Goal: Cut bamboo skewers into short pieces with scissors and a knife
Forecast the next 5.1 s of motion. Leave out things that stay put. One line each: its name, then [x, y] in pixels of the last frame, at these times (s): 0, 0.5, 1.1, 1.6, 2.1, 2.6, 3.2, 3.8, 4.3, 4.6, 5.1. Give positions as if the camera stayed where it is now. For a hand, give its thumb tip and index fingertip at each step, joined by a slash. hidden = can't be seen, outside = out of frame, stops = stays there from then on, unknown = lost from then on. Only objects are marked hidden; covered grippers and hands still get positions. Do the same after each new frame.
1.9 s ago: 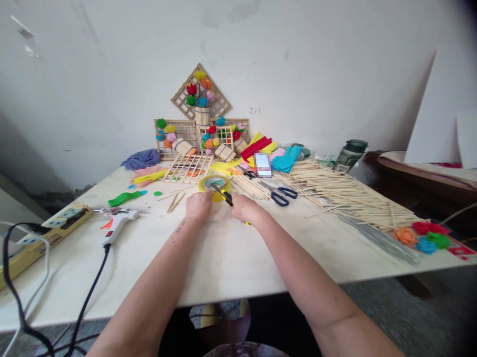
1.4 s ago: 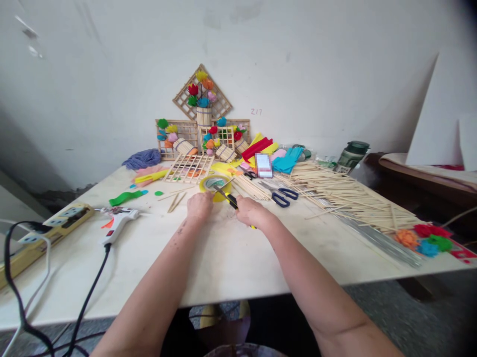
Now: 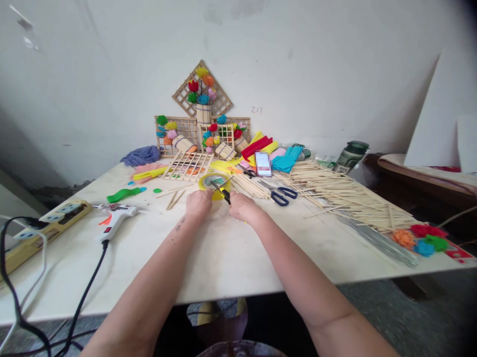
yellow and black utility knife: [227, 196] [230, 198] [230, 198] [230, 199] [241, 190] [240, 192] [245, 191] stops
bamboo skewer: [220, 185] [221, 185] [220, 185] [220, 185] [208, 174] [219, 181] [227, 195] [224, 198] [222, 200] stops
left hand: [212, 194]/[209, 196] [212, 193]/[210, 196] [212, 193]/[210, 196] [211, 192]/[208, 196] [200, 185]/[199, 191] [211, 189]/[208, 190] [226, 196]/[221, 200] [223, 195]/[215, 203] [222, 195]/[213, 203] [223, 196]/[213, 202] [220, 195]/[209, 205]
right hand: [231, 209]/[231, 199] [235, 212]/[234, 202] [234, 212]/[234, 202] [235, 211]/[234, 203] [246, 197]/[247, 190] [238, 195]/[240, 190] [231, 197]/[229, 198] [227, 205]/[226, 208] [225, 207]/[225, 211] [222, 208]/[222, 213] [219, 209]/[221, 216]

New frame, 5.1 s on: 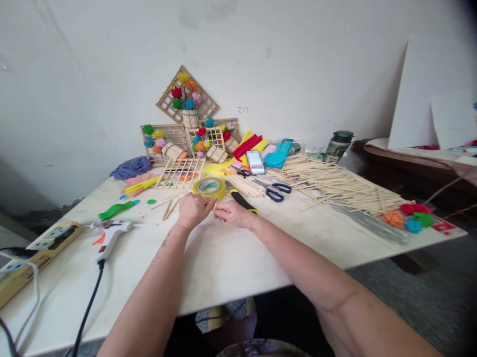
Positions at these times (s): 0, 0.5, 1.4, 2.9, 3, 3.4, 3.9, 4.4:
bamboo skewer: [214, 205] [213, 203] [192, 213] [221, 192] [208, 189] [180, 194] [186, 198] [183, 202]
short bamboo piece: hidden [221, 205] [226, 204] [223, 191] [209, 189] [182, 196] hidden hidden
right hand: [215, 213]/[218, 220] [216, 206]/[219, 211] [224, 189]/[218, 192] [226, 190]/[225, 190] [228, 189]/[226, 189] [240, 185]/[237, 184] [255, 186]/[252, 185] [246, 193]/[247, 191]

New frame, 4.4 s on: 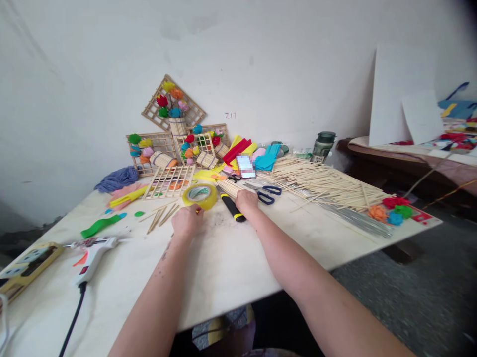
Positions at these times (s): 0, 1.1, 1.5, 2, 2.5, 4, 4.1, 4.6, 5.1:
bamboo skewer: hidden hidden [228, 169] [210, 191] [211, 193] [204, 192] stops
short bamboo piece: hidden hidden [181, 213] [203, 201] [207, 205] stops
left hand: [202, 210]/[200, 211] [181, 228]/[183, 216] [178, 220]/[179, 210] [209, 203]/[203, 203] [213, 210]/[209, 208] [212, 210]/[209, 216] stops

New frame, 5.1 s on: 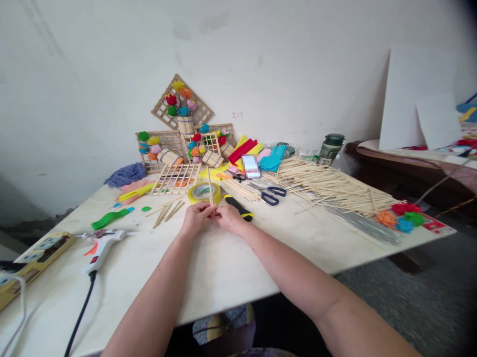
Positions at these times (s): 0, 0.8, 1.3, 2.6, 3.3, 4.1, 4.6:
yellow and black utility knife: [236, 204] [232, 201] [238, 191] [229, 197] [226, 198] [227, 197] [224, 204]
bamboo skewer: [210, 190] [200, 200] [199, 201] [202, 193] [202, 195] stops
short bamboo piece: [211, 201] [199, 216] [195, 217] hidden hidden hidden hidden
left hand: [217, 206]/[215, 213] [206, 207]/[204, 210] [203, 209]/[199, 212] [195, 203]/[192, 206] stops
right hand: [212, 215]/[213, 219] [230, 207]/[238, 201] [237, 196]/[241, 197] [227, 192]/[227, 197] [223, 194]/[225, 201] [223, 196]/[226, 201] [221, 206]/[222, 207]

